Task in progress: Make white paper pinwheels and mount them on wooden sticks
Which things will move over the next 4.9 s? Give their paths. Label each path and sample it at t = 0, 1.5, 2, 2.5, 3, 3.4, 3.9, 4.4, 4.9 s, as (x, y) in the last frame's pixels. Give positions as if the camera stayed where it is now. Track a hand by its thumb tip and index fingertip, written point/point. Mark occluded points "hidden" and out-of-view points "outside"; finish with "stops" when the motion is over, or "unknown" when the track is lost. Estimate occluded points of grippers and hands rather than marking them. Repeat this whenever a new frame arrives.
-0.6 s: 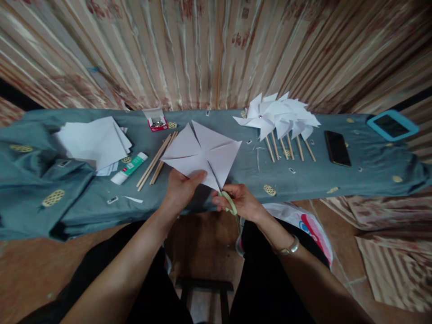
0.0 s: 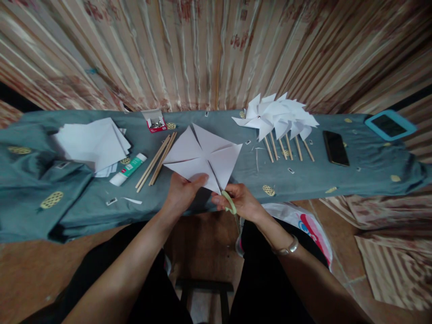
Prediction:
white paper square with diagonal slits: (205, 157) (198, 155) (208, 167) (209, 169) (207, 169) stops
green-handled scissors: (223, 193) (224, 199) (252, 165) (254, 161) (253, 159) (254, 158) (258, 159) stops
left hand: (209, 175)/(204, 171) (203, 171)/(198, 166) (212, 181)/(206, 172) (198, 177)/(200, 163) (210, 185)/(213, 175) stops
right hand: (208, 203)/(213, 202) (214, 213)/(219, 207) (254, 175)/(261, 166) (256, 167)/(261, 162) (255, 163)/(262, 161) (254, 164)/(261, 159) (219, 166)/(226, 146) (215, 167)/(221, 148) (224, 164)/(228, 147)

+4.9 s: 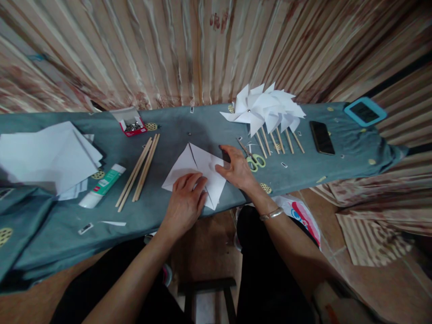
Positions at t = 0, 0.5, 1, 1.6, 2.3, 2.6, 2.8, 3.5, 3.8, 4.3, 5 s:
left hand: (205, 192)/(208, 181) (205, 192)/(207, 180) (205, 192)/(207, 180) (205, 193)/(207, 180) (204, 193)/(207, 184) (204, 193)/(207, 183) (204, 193)/(207, 182) (204, 193)/(207, 183) (203, 193)/(207, 182) (185, 184)/(186, 166) (184, 176)/(185, 162)
right hand: (217, 166)/(219, 147) (231, 162)/(231, 146) (208, 170)/(198, 168) (204, 170)/(195, 170) (199, 167)/(191, 165) (199, 165)/(191, 162) (198, 162)/(190, 159) (196, 157)/(187, 151) (195, 154)/(186, 146) (204, 172)/(203, 155) (201, 173)/(204, 155)

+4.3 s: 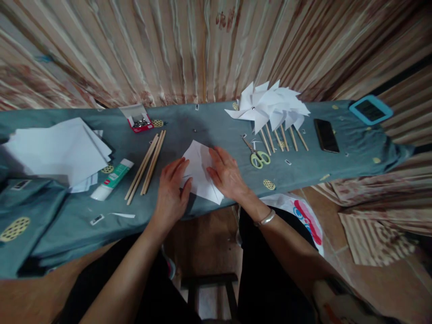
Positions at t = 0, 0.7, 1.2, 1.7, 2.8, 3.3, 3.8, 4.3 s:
left hand: (191, 179)/(192, 162) (189, 172)/(190, 158) (181, 175)/(184, 159) (170, 181)/(180, 163) (201, 187)/(210, 176) stops
right hand: (209, 168)/(208, 151) (206, 169)/(208, 152) (206, 169)/(208, 152) (206, 169)/(208, 153) (220, 185)/(206, 180) (221, 190)/(207, 185) (224, 200)/(211, 200) (227, 208)/(219, 214)

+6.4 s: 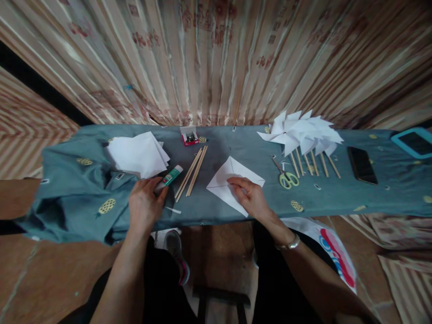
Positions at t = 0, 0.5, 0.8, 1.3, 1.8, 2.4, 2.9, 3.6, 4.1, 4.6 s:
green and white glue stick: (170, 177) (234, 199) (237, 199) (255, 182) (256, 181) (263, 172) (256, 171) (252, 174) stops
white glue stick cap: (158, 188) (220, 210) (223, 210) (177, 186) (178, 179) stops
left hand: (166, 186)/(164, 179) (232, 211)/(227, 203) (235, 210)/(229, 202) (189, 184)/(183, 178) (192, 180)/(188, 168) (236, 196)/(240, 186) (241, 201)/(243, 192) stops
right hand: (234, 187)/(225, 184) (236, 205)/(230, 198) (238, 203)/(232, 198) (256, 181)/(249, 181) (258, 180)/(254, 181) (263, 170)/(261, 174) (254, 170)/(254, 174) (246, 177)/(249, 175) stops

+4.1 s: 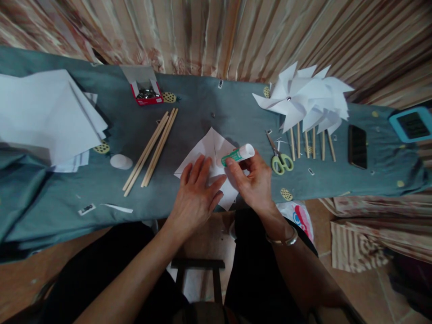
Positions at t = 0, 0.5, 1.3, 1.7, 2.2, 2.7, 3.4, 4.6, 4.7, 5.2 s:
green and white glue stick: (236, 156) (235, 155) (228, 157) (226, 160) (225, 164) (227, 167) (231, 168) (233, 161) (232, 160) (226, 159)
right hand: (227, 160)/(233, 158) (226, 160)/(232, 158) (219, 164)/(224, 160) (217, 167)/(219, 160) (217, 172)/(217, 162) (219, 175)/(220, 165) (224, 176)/(224, 165) (225, 169)/(226, 159) (224, 168)/(226, 158) (219, 168)/(220, 156)

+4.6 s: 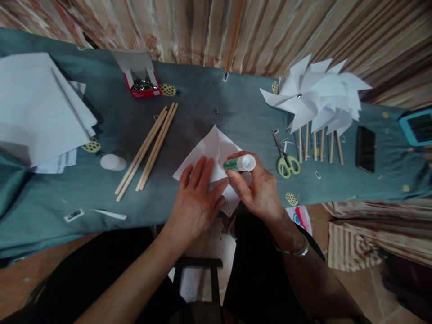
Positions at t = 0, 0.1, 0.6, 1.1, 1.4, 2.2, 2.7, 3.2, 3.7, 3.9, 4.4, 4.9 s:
green and white glue stick: (238, 164) (237, 163) (231, 162) (229, 172) (269, 156) (249, 170) (225, 196) (220, 200) (220, 203) (219, 205) (196, 201) (112, 159)
white glue stick cap: (113, 163) (113, 163) (113, 163) (113, 163) (113, 163) (106, 164) (175, 199) (182, 202) (186, 205) (189, 208) (162, 215) (84, 180)
left hand: (222, 197)/(228, 179) (222, 197)/(228, 180) (222, 197)/(226, 183) (223, 198)/(224, 183) (222, 198)/(228, 181) (115, 164)/(113, 148) (188, 206)/(180, 179) (191, 208)/(183, 182) (196, 212)/(185, 185) (199, 214)/(188, 188) (184, 214)/(175, 191) (102, 175)/(87, 161)
right hand: (230, 173)/(231, 161) (229, 172)/(230, 161) (223, 171)/(224, 158) (224, 178)/(222, 161) (265, 156)/(256, 152) (258, 170)/(256, 171) (237, 203)/(230, 186) (230, 204)/(225, 186) (227, 208)/(223, 190) (226, 207)/(220, 192) (221, 210)/(217, 187) (252, 194)/(246, 181)

